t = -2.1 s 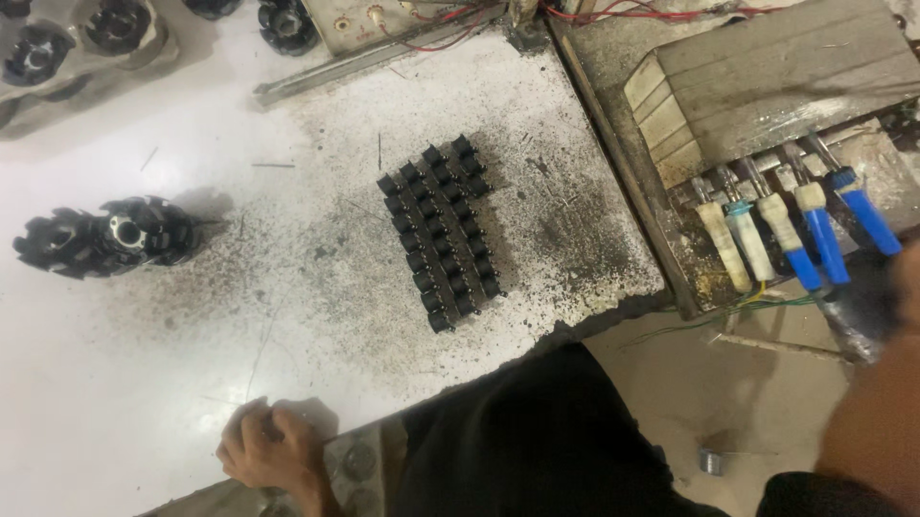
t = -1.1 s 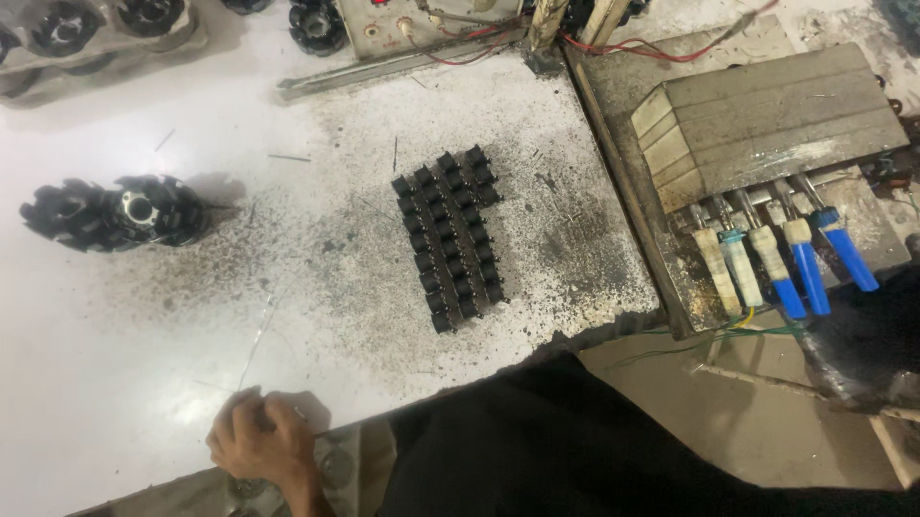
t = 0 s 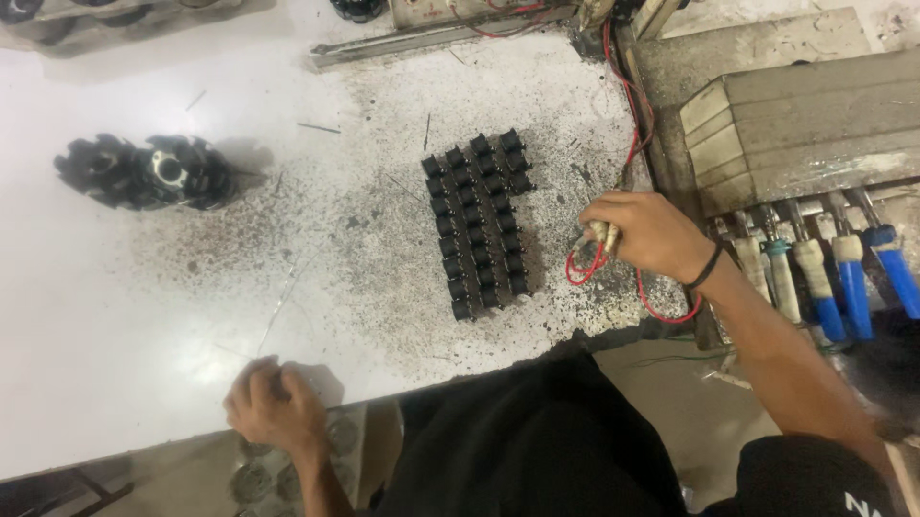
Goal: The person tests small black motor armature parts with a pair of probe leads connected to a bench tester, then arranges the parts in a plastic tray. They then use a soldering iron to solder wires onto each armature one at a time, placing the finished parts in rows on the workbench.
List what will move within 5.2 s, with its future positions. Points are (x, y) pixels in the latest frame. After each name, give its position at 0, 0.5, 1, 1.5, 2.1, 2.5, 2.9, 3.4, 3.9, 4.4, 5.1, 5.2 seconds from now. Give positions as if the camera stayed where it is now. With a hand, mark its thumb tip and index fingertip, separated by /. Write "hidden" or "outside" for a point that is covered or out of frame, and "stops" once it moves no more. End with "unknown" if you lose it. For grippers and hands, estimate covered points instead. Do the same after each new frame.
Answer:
pair of test probes with red leads: (601, 237) (651, 173) (587, 153) (579, 155) (569, 137) (561, 115) (540, 121) (543, 136) (542, 146) (532, 151) (542, 166) (552, 173)
right hand: (586, 236)/(588, 222) (628, 172)/(628, 159) (569, 162)/(568, 151) (562, 168)/(561, 156) (558, 146)/(558, 136) (548, 116)/(547, 110) (527, 129)/(528, 120) (529, 142)/(529, 133) (532, 152)/(533, 144) (520, 155)/(523, 148) (531, 170)/(531, 161) (543, 180)/(543, 169)

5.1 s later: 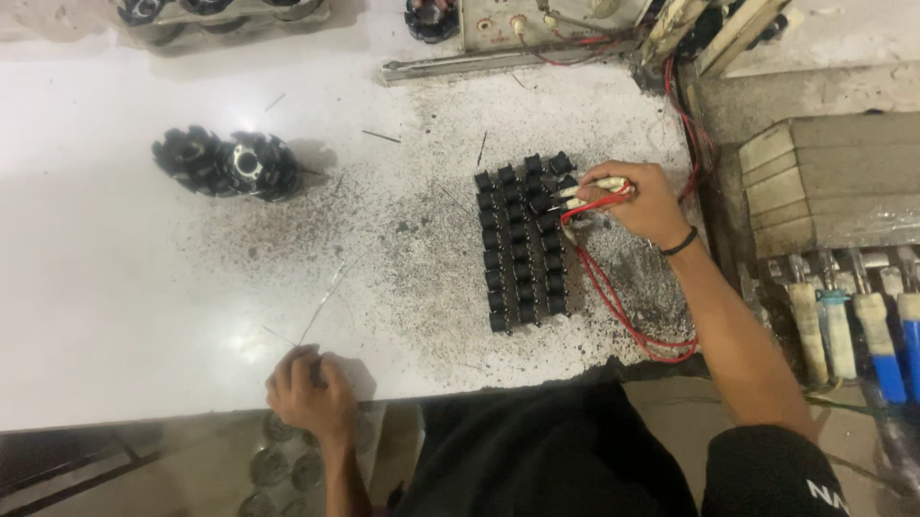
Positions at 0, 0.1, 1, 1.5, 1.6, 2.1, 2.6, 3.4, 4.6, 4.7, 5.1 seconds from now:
pair of test probes with red leads: (594, 192) (603, 200) (596, 211) (607, 234) (609, 234) (621, 240) (611, 258) (612, 281) (628, 311) (604, 319) (583, 313)
right hand: (582, 195)/(582, 187) (593, 206)/(595, 195) (584, 214)/(583, 207) (595, 234)/(596, 227) (597, 235)/(599, 226) (605, 242)/(606, 234) (600, 258)/(602, 253) (601, 282)/(602, 273) (614, 313)/(617, 300) (592, 324)/(596, 308) (567, 318)/(571, 305)

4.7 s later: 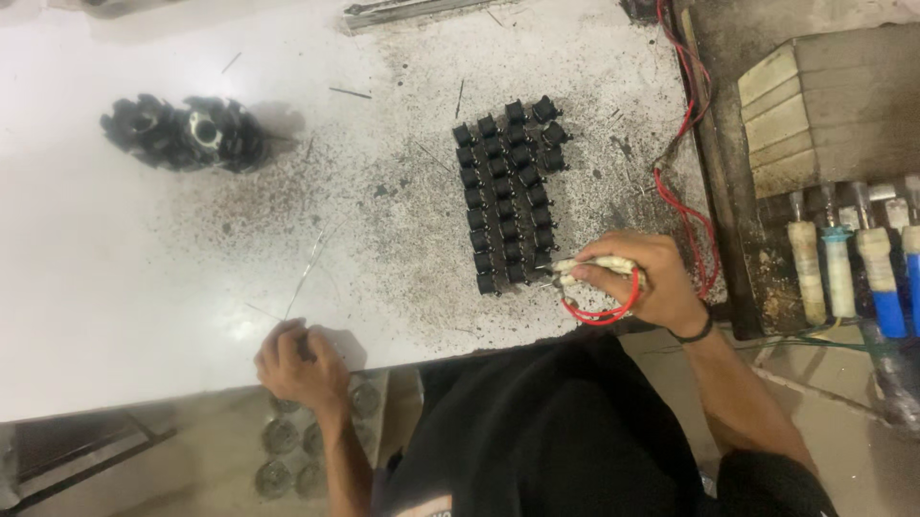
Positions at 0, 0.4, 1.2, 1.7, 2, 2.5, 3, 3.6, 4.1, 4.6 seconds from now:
pair of test probes with red leads: (594, 269) (572, 264) (568, 213) (565, 188) (561, 187) (560, 166) (556, 138) (557, 101) (546, 99) (518, 109)
right hand: (581, 275)/(586, 258) (556, 271)/(559, 257) (555, 221)/(558, 209) (551, 194)/(554, 181) (549, 195)/(552, 182) (545, 178)/(549, 161) (543, 147)/(547, 134) (539, 111)/(545, 95) (529, 106)/(534, 94) (502, 116)/(507, 105)

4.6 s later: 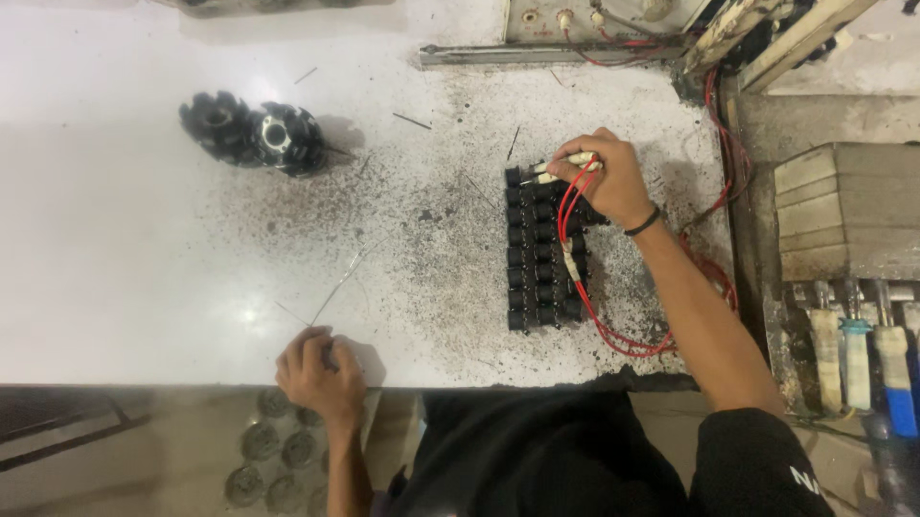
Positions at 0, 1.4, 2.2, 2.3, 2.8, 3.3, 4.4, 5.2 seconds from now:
pair of test probes with red leads: (566, 167) (583, 204) (578, 215) (576, 213) (579, 225) (570, 240) (574, 289) (575, 318)
right hand: (551, 170)/(557, 161) (564, 207)/(572, 195) (561, 218)/(567, 204) (559, 216)/(565, 202) (559, 224)/(565, 211) (551, 236)/(558, 226) (556, 287)/(564, 273) (558, 316)/(565, 301)

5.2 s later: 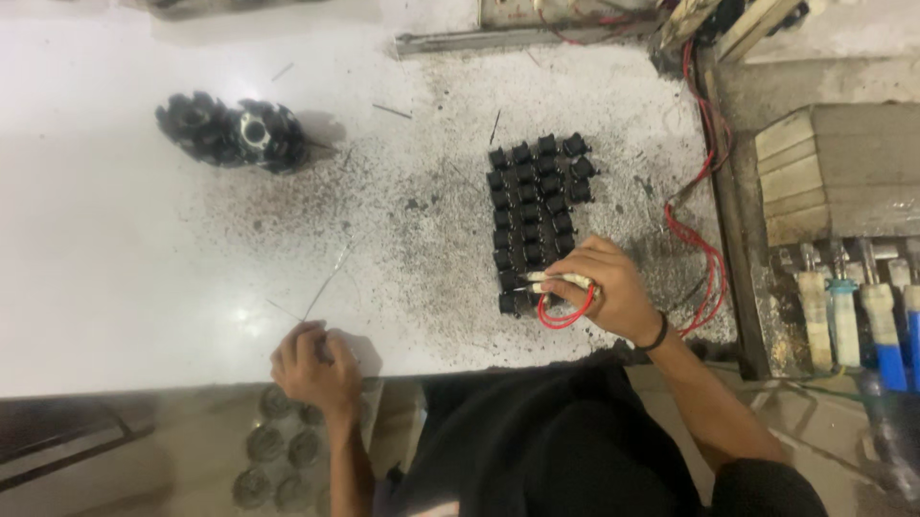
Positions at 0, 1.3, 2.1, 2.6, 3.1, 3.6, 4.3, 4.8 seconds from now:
pair of test probes with red leads: (559, 283) hidden outside outside hidden hidden hidden hidden
cream-handled soldering iron: (814, 309) (814, 309) (814, 309) (860, 354) (643, 275) (664, 167) (609, 172) (600, 174)
thin solder wire: (326, 281) hidden hidden (595, 372) (613, 282) (518, 283) (427, 283) (445, 275)
left hand: (330, 334)/(325, 331) (362, 239)/(363, 233) (395, 267)/(399, 259) (580, 366)/(587, 367) (644, 291)/(656, 287) (489, 195)/(517, 194) (497, 156)/(499, 144) (494, 152)/(497, 149)
right hand: (546, 290)/(553, 276) outside outside (856, 365)/(882, 365) (617, 359)/(639, 345) (682, 162)/(653, 140) (608, 170)/(600, 156) (590, 169)/(588, 157)

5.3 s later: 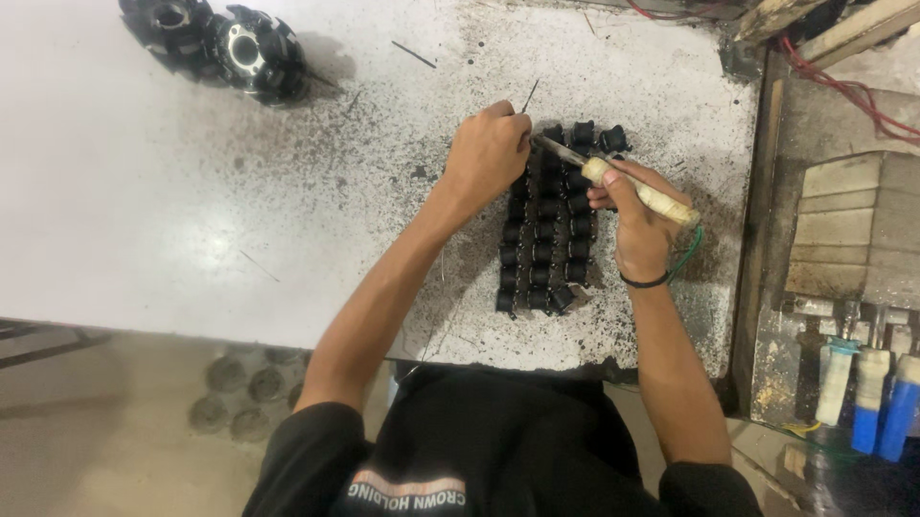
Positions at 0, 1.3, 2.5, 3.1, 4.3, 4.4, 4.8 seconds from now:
cream-handled soldering iron: (621, 182) (619, 186) (618, 211) (624, 211) (614, 212) (618, 212) (781, 384)
thin solder wire: (443, 266) (451, 258) (458, 279) (455, 284) (452, 274) (452, 274) (447, 294)
left hand: (521, 137)/(520, 139) (523, 135)/(524, 134) (517, 162)/(519, 159) (516, 166)/(522, 160) (519, 161)/(519, 155) (521, 160)/(520, 155) (491, 158)/(505, 147)
right hand: (613, 175)/(613, 160) (612, 176)/(612, 162) (613, 200)/(611, 190) (619, 201)/(617, 191) (607, 205)/(606, 191) (609, 199)/(607, 189) (791, 377)/(789, 355)

